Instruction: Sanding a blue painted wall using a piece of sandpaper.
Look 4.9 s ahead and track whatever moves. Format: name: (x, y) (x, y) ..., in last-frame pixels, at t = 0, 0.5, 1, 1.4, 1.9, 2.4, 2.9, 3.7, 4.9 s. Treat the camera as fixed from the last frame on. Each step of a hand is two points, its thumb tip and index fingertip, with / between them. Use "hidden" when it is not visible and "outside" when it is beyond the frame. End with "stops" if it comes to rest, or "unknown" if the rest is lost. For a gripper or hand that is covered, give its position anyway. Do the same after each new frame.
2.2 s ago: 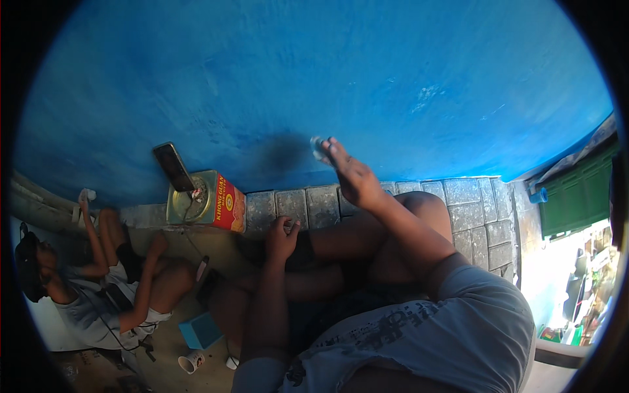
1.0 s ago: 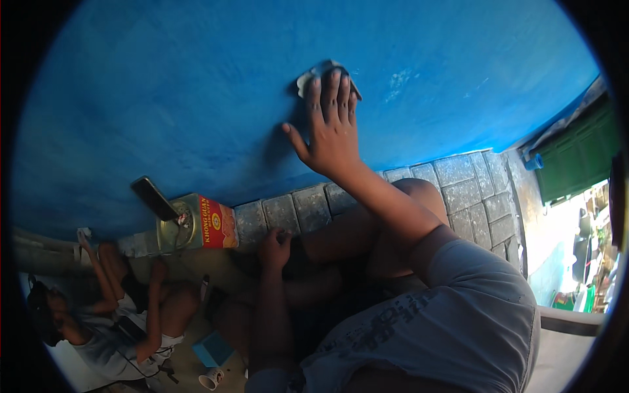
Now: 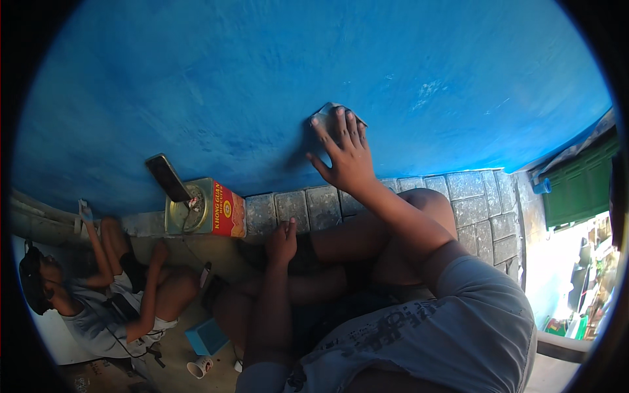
folded gray sandpaper: (337, 120) (325, 120) (354, 93) (360, 91) (365, 79) (409, 67) (369, 99) (374, 94) (343, 110)
left hand: (294, 220)/(290, 227) (291, 220)/(288, 226) (291, 223)/(286, 228) (292, 222)/(285, 225) (291, 222)/(285, 223) (296, 225)/(289, 225) (162, 269)/(146, 262) (174, 282)/(158, 271) (229, 284)/(223, 284)
right hand: (314, 147)/(318, 113) (307, 156)/(304, 121) (318, 129)/(333, 87) (328, 126)/(343, 87) (326, 123)/(344, 78) (347, 102)/(398, 56) (328, 139)/(352, 94) (331, 125)/(363, 84) (313, 141)/(330, 102)

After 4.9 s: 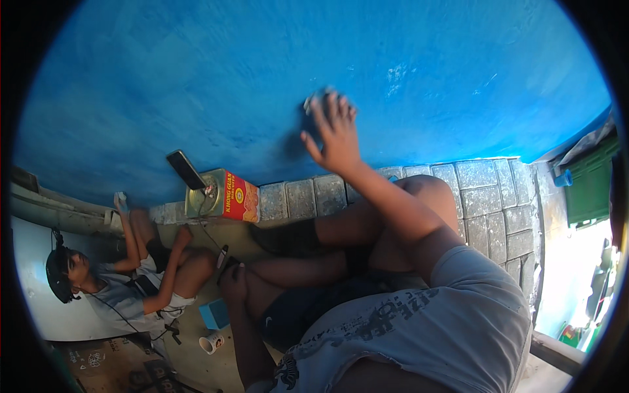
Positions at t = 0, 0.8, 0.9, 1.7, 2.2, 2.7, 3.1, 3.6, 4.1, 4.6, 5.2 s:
folded gray sandpaper: (329, 105) (333, 83) (334, 80) (347, 86) (346, 85) (345, 85) (337, 92) (322, 127) (333, 120) (325, 105) (313, 156)
left hand: (241, 265)/(237, 265) (214, 279)/(236, 252) (234, 281)/(254, 261) (277, 224)/(273, 224) (210, 197)/(186, 189) (245, 218)/(230, 206) (284, 215)/(279, 214) (294, 218)/(286, 216) (295, 218)/(286, 219) (292, 220)/(284, 219) (297, 214)/(290, 215)
right hand: (305, 135)/(315, 99) (311, 117)/(327, 74) (308, 118)/(325, 74) (318, 124)/(335, 79) unknown

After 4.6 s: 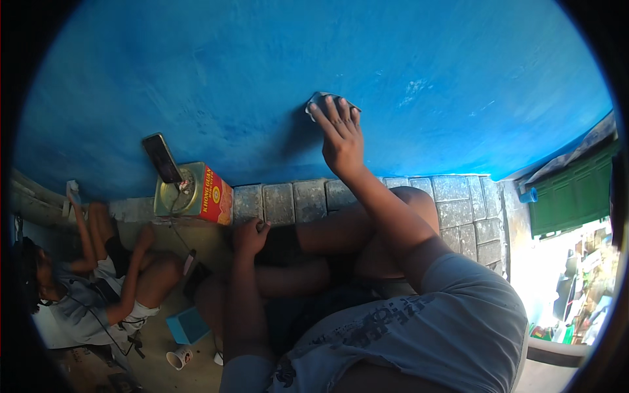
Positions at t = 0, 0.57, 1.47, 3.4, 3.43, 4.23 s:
folded gray sandpaper: (331, 107) (304, 158) (264, 212) (282, 203) (275, 207) (318, 63)
left hand: (270, 224)/(260, 224) (275, 219)/(266, 219) (253, 202)/(259, 205) (263, 202)/(272, 197) (263, 203)/(270, 199) (335, 83)/(342, 61)
right hand: (329, 137)/(309, 115) (316, 165)/(295, 152) (276, 209)/(269, 203) (281, 200)/(275, 203) (278, 201)/(273, 205) (272, 217)/(274, 220)

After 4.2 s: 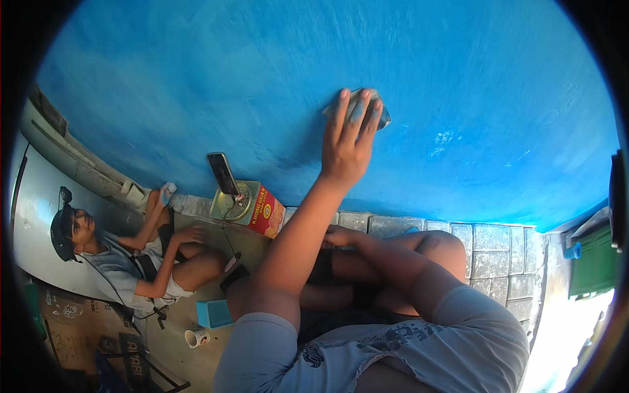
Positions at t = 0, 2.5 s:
left hand: (374, 128)/(379, 108) (402, 144)/(360, 103)

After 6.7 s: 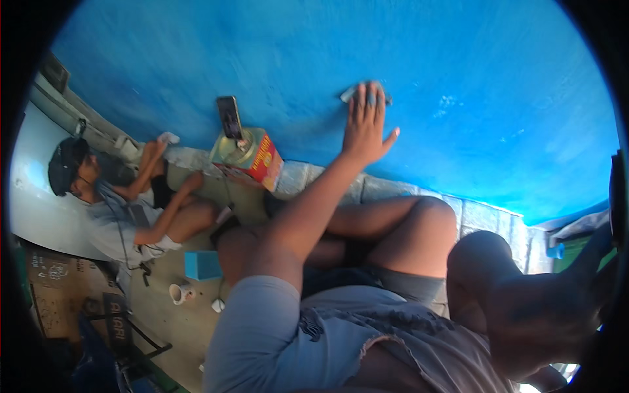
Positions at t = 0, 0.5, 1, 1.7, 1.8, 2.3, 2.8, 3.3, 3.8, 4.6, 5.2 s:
folded gray sandpaper: (366, 96) (349, 66) (326, 30) (336, 108) (321, 87) (302, 52) (308, 41) (310, 25) (321, 52) (354, 110) (353, 104)

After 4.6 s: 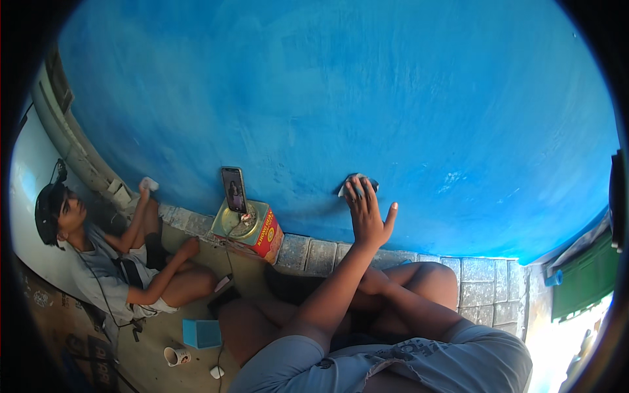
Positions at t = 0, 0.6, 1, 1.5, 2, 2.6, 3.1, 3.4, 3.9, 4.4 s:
folded gray sandpaper: (358, 188) (357, 182) (362, 190) (358, 161) (354, 132) (374, 134) (379, 126) (372, 171) (346, 164) (363, 185)
left hand: (393, 201)/(361, 177) (398, 200)/(367, 169) (401, 208)/(369, 180) (406, 187)/(370, 154) (409, 166)/(369, 128) (425, 170)/(388, 129) (434, 164)/(393, 121) (410, 198)/(382, 162) (396, 176)/(353, 148) (409, 198)/(369, 171)

